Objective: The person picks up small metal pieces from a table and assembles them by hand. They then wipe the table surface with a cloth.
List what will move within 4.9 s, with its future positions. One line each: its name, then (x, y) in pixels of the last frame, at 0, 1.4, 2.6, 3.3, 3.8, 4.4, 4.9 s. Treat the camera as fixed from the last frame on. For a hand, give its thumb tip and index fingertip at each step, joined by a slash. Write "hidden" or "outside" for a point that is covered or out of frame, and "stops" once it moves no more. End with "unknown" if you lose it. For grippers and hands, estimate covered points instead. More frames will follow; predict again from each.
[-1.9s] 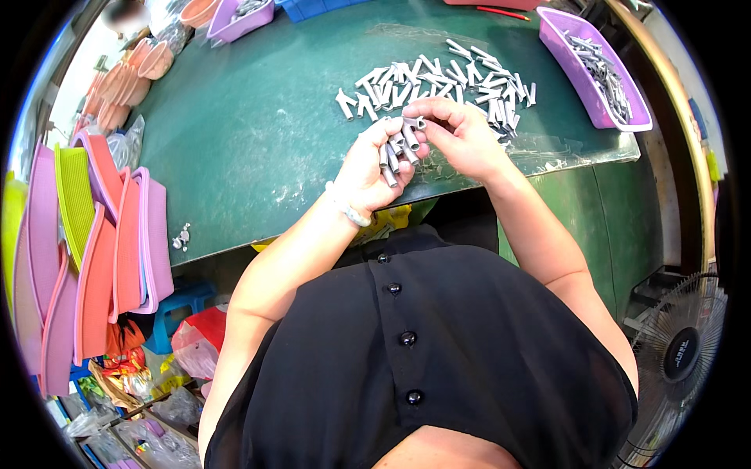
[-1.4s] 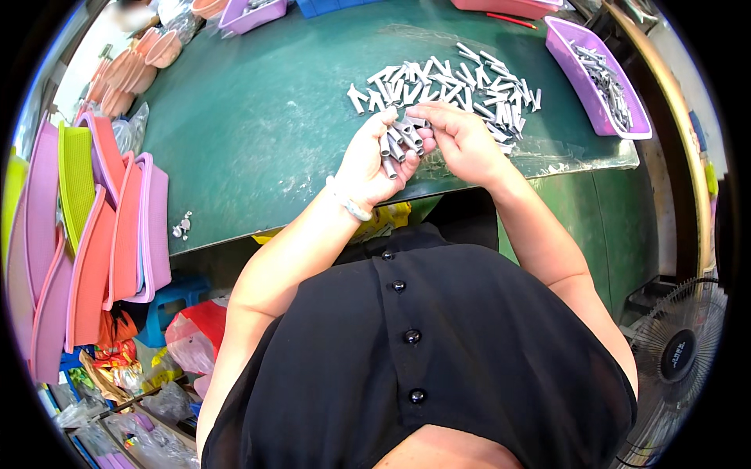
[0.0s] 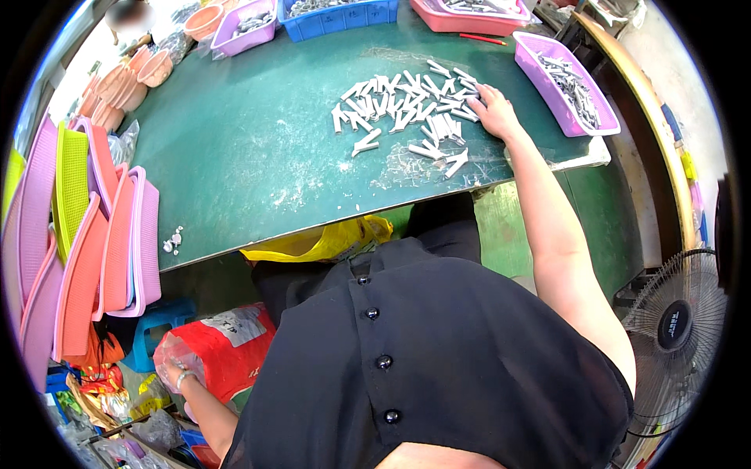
pile of grey metal pieces: (413, 113) (407, 105) (409, 97) stops
left hand: (167, 352)/(172, 354) (312, 189)/(314, 181) (330, 195)/(330, 184) (332, 194)/(333, 183) (334, 192)/(334, 183) (365, 142)/(357, 118) (353, 142)/(350, 127)
right hand: (468, 101)/(476, 84) (429, 105)/(389, 99) (433, 84)/(411, 53) (467, 6)/(465, 6) (390, 84)/(390, 71) (379, 129)/(369, 96) (375, 152)/(359, 131)

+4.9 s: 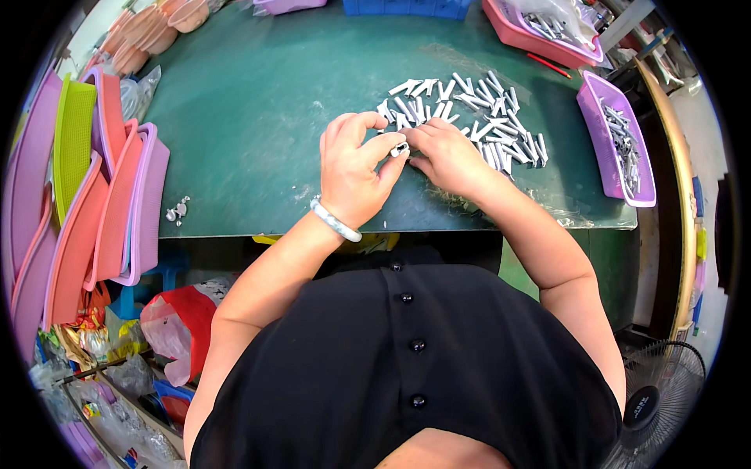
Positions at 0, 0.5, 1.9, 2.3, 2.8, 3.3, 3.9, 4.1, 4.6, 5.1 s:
bunch of grey metal pieces: (398, 148) (357, 153) (380, 161) (376, 168) (375, 164) (369, 169) hidden hidden hidden (370, 179)
grey Y-shaped metal piece: hidden hidden (431, 133) (409, 131) (404, 138) (398, 148) (376, 213) (376, 213) hidden hidden
grey Y-shaped metal piece: hidden hidden hidden hidden hidden hidden hidden hidden (404, 129) (399, 164)
left hand: (397, 154)/(399, 138) (381, 154)/(376, 143) (386, 149)/(389, 148) (405, 158)/(392, 146) (396, 151)/(391, 140) (393, 161)/(387, 153) (373, 146)/(364, 142) (370, 141)/(357, 124) (387, 137)/(382, 133) (397, 170)/(397, 158)
right hand: (416, 163)/(404, 137) (419, 156)/(406, 117) (446, 122)/(445, 96) (446, 126)/(445, 93) (421, 134)/(420, 98) (429, 125)/(420, 101) (416, 139)/(413, 109) (424, 135)/(420, 108) (420, 143)/(418, 114) (417, 159)/(407, 126)

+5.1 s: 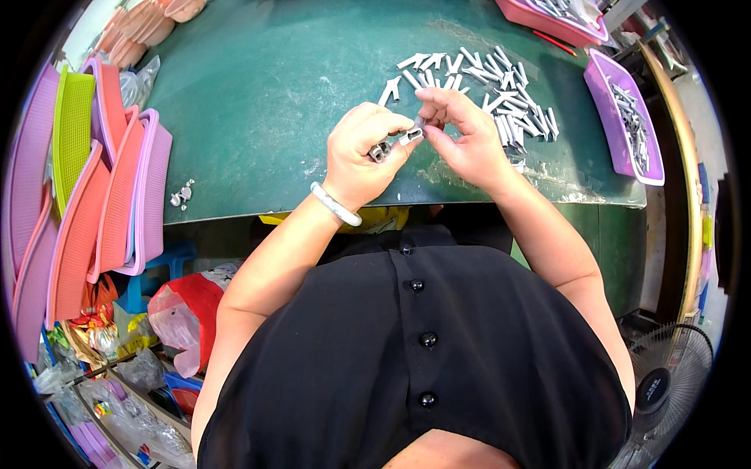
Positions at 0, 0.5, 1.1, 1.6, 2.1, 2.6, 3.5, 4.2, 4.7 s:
bunch of grey metal pieces: (383, 149) hidden hidden hidden (373, 120) (366, 117) (385, 127) (380, 137) (384, 139)
grey Y-shaped metal piece: hidden hidden hidden hidden hidden (431, 85) (415, 115) (410, 111) (407, 110)
left hand: (410, 140)/(411, 126) (407, 135)/(404, 125) (350, 112)/(353, 106) (392, 115)/(387, 112) (390, 116)/(386, 108) (389, 116)/(382, 108) (406, 127)/(404, 114) (391, 111)/(389, 110) (379, 105)/(392, 114)
right hand: (430, 129)/(419, 95) (427, 130)/(414, 96) (408, 94)/(401, 68) (417, 103)/(413, 69) (437, 93)/(431, 68) (450, 90)/(445, 60) (437, 122)/(422, 77) (436, 126)/(427, 77) (436, 119)/(421, 75)

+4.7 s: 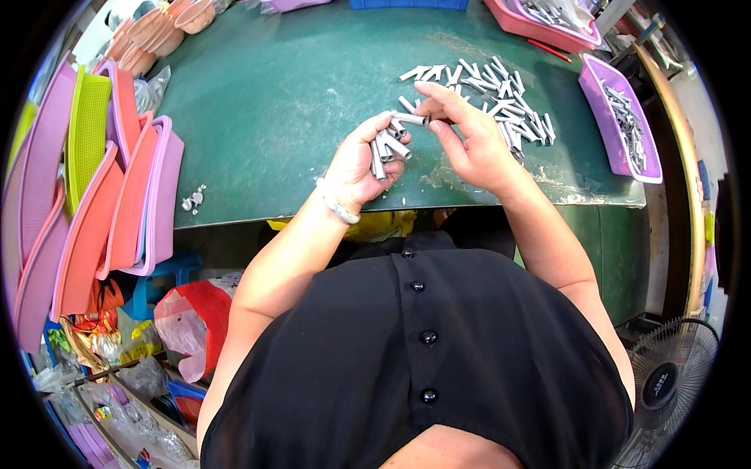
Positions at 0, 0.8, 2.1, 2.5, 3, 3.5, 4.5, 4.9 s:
bunch of grey metal pieces: (388, 147) (367, 145) hidden hidden hidden hidden hidden hidden
bunch of grey metal pieces: hidden hidden (413, 100) (401, 136) (425, 140) (439, 149) (461, 152) (462, 148)
left hand: (383, 114)/(396, 123) (354, 116)/(377, 122) (185, 258)/(182, 259) (402, 149)/(404, 122) (435, 152)/(443, 133) (454, 163)/(456, 150) (474, 161)/(479, 149) (473, 157)/(481, 135)
right hand: (437, 126)/(422, 85) (414, 135)/(387, 94) (440, 106)/(427, 76) (423, 132)/(408, 90) (505, 165)/(501, 136) (494, 166)/(486, 132) (517, 185)/(512, 150) (514, 182)/(514, 140)

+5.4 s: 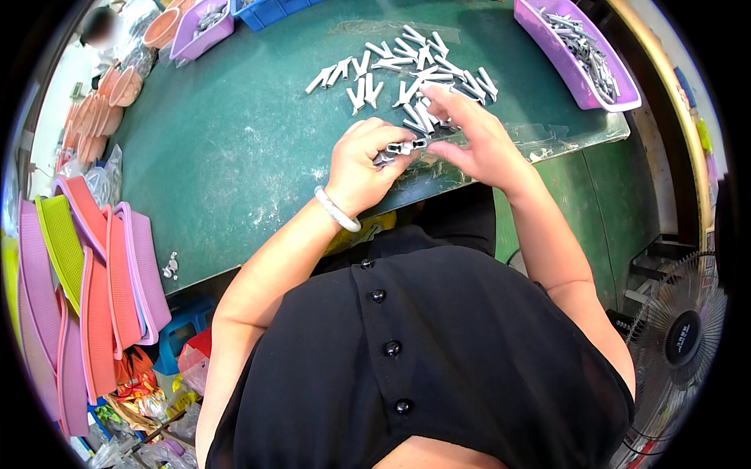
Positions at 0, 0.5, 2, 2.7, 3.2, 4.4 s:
bunch of grey metal pieces: (394, 151) (391, 155) (379, 139) (376, 139) (354, 132) (365, 149)
left hand: (411, 158)/(410, 143) (405, 157)/(399, 147) (409, 145)/(398, 129) (406, 146)/(394, 133) (383, 137)/(374, 112) (390, 161)/(389, 123)
right hand: (436, 148)/(425, 96) (438, 132)/(426, 99) (420, 131)/(406, 116) (417, 140)/(402, 119) (429, 133)/(413, 109) (402, 140)/(379, 101)

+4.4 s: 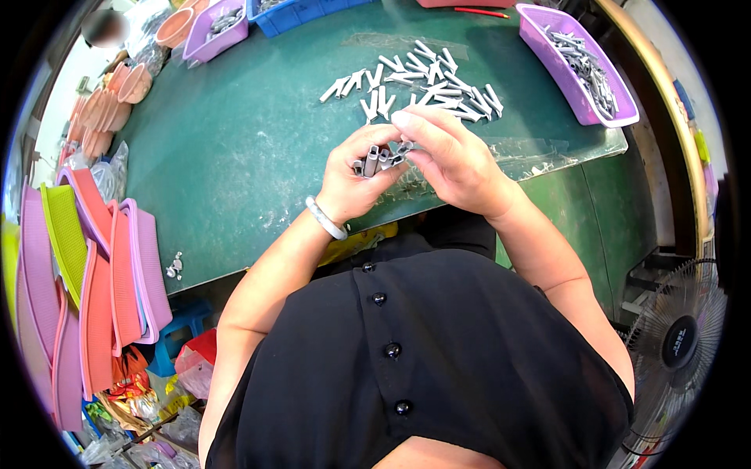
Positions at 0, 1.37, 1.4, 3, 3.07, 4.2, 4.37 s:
bunch of grey metal pieces: (380, 158) (281, 176) (265, 188) hidden hidden hidden hidden
pile of grey metal pieces: (424, 86) (424, 86) (424, 86) (413, 97) (413, 98) (414, 120) (414, 120)
left hand: (401, 171)/(403, 135) (256, 160)/(287, 151) (244, 173)/(273, 163) (348, 94)/(356, 73) (349, 95)/(362, 76) (370, 105)/(360, 93) (366, 107)/(358, 94)
right hand: (415, 152)/(400, 113) (432, 123)/(439, 88) (433, 123)/(440, 89) (410, 76)/(406, 55) (409, 87)/(403, 65) (383, 95)/(372, 82) (389, 85)/(369, 63)

